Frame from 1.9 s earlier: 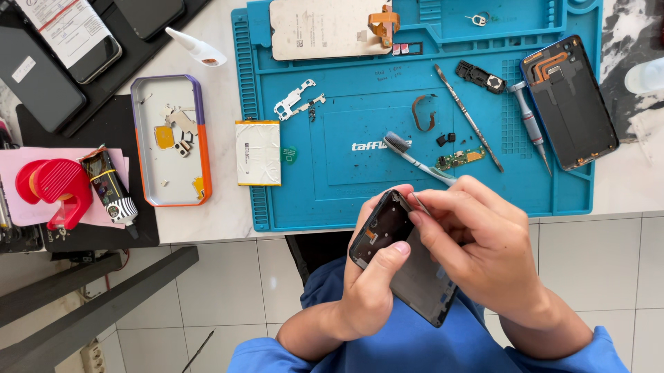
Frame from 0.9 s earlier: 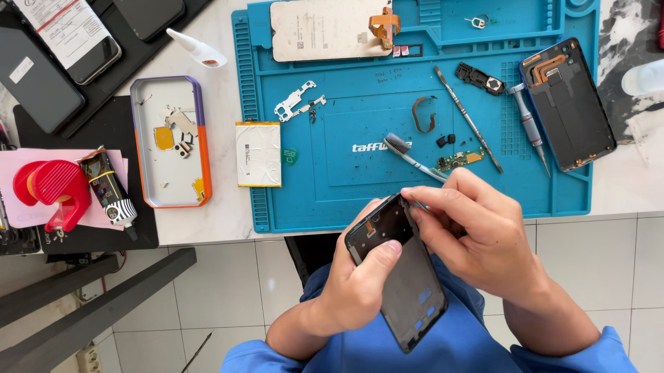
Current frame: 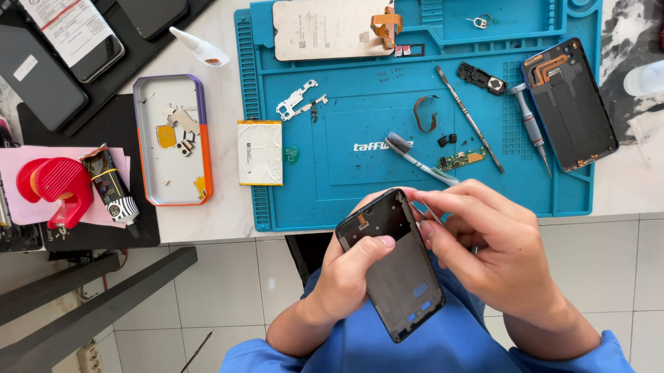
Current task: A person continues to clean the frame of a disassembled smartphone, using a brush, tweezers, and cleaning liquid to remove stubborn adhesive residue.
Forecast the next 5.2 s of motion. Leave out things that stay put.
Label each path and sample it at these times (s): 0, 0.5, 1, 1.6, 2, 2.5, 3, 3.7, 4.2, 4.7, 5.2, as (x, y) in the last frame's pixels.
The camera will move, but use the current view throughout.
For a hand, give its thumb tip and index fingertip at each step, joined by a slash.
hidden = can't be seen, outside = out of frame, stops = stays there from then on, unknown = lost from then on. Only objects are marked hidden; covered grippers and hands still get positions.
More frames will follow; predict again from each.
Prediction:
smartphone mid-frame: (391, 265) (388, 258) (385, 283) (392, 276) (402, 276) (410, 274) (413, 273) (410, 284) (404, 275) stops
metal tweezers: (430, 214) (420, 204) (431, 206) (444, 209) hidden hidden hidden (475, 193) (490, 166) (475, 159) (482, 162)
left hand: (389, 238)/(409, 196) (389, 230)/(403, 189) (400, 244)/(427, 246) (362, 176)/(441, 246) (380, 180)/(445, 232) (379, 173)/(455, 231) (394, 169)/(468, 217) (409, 174)/(475, 223) (409, 177)/(442, 203) (416, 174)/(457, 203) (428, 174)/(463, 182)
right hand: (428, 219)/(417, 195) (410, 206)/(408, 195) (421, 214)/(398, 203) (426, 206)/(419, 201) (422, 203)/(414, 198) (424, 196)/(416, 193) (418, 191)/(410, 190) (439, 191)/(417, 201) (440, 170)/(425, 183) (434, 175)/(421, 194) (436, 182)/(421, 202)

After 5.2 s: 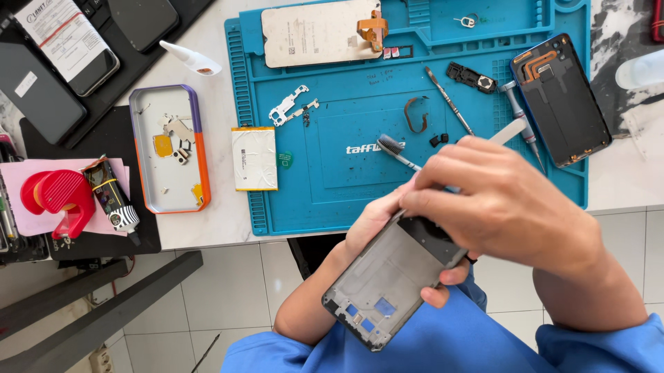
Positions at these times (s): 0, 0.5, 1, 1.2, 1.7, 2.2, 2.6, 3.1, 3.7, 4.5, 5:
smartphone mid-frame: (396, 271) (394, 271) (400, 266) (388, 269) (385, 204) (377, 217) (377, 205) (368, 190) (366, 189) stops
metal tweezers: (467, 163) (432, 201) (448, 181) (439, 190) (502, 151) (488, 153) (478, 154) (409, 166) (408, 164) (388, 166) (394, 164)
left hand: (419, 174)/(454, 181) (436, 182)/(473, 224) (424, 163)/(485, 217) (399, 156)/(468, 206) (397, 246)/(379, 147) (379, 268)/(345, 163) (386, 240)/(344, 162) (386, 218)/(341, 160) stops
right hand: (423, 184)/(409, 204) (402, 210)/(388, 224) (437, 188)/(422, 178) (428, 196)/(412, 190) (459, 157)/(456, 159) (523, 175)/(517, 177) (462, 161)/(470, 117) (408, 168)/(400, 163) (408, 167)/(400, 164) (385, 165)/(378, 166) (397, 166)/(389, 165)

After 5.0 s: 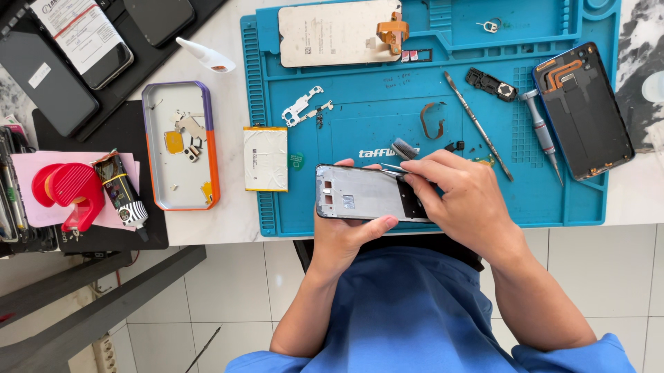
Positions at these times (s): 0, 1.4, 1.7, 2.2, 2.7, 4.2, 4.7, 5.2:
smartphone mid-frame: (376, 194) (353, 183) (353, 184) (358, 180) (357, 160) (375, 206) stops
metal tweezers: (415, 175) (480, 150) (491, 160) stops
light blue toothbrush: (410, 153) (410, 153) (453, 174) (464, 211) (454, 234) (434, 187) (432, 185) (453, 178)
left hand: (396, 222)/(354, 164) (338, 180)/(375, 158) (361, 201)/(376, 160) (361, 199)/(377, 162) (360, 178)/(373, 139) (374, 181)/(377, 149) (375, 183)/(370, 164) (376, 182)/(367, 169)
right hand: (412, 173)/(404, 172) (470, 154)/(479, 148) (458, 181)/(457, 169) (484, 222)/(461, 207) (468, 242)/(450, 235) (448, 209)/(429, 182) (450, 206)/(429, 183) (464, 196)/(446, 174)

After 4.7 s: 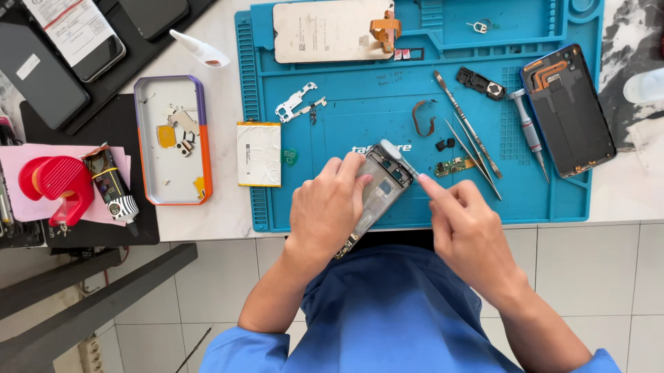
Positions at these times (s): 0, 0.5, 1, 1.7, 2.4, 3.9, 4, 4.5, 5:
smartphone mid-frame: (367, 202) (368, 204) (369, 202) (369, 203) (365, 194) (407, 226) (402, 225) (399, 229) (399, 202)
light blue toothbrush: (421, 180) (440, 172) (421, 190) (444, 192) (484, 173) (432, 164) (416, 176) (395, 189) (396, 157)
left hand: (367, 180)/(362, 162) (367, 179)/(358, 166) (367, 182)/(357, 164) (371, 184)/(355, 167) (363, 180)/(347, 166) (403, 203)/(394, 192) (400, 205)/(394, 190) (402, 208)/(404, 183) (404, 191)/(404, 166)
right hand: (439, 203)/(418, 180) (453, 193)/(436, 171) (438, 212)/(415, 194) (459, 214)/(441, 195) (489, 195)/(484, 174) (428, 173)/(440, 167) (424, 179)/(421, 167) (416, 177)/(416, 175) (429, 156)/(429, 150)

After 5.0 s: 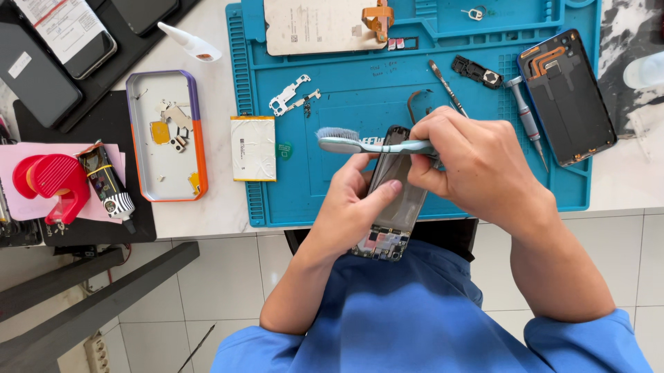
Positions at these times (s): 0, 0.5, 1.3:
smartphone mid-frame: (394, 194) (400, 209) (416, 134)
light blue toothbrush: (390, 147) (363, 143) (540, 142)
left hand: (399, 181)/(399, 157) (388, 164)/(411, 159) (289, 166)/(292, 177)
right hand: (424, 146)/(424, 139) (384, 153)/(392, 146) (455, 174)/(489, 184)

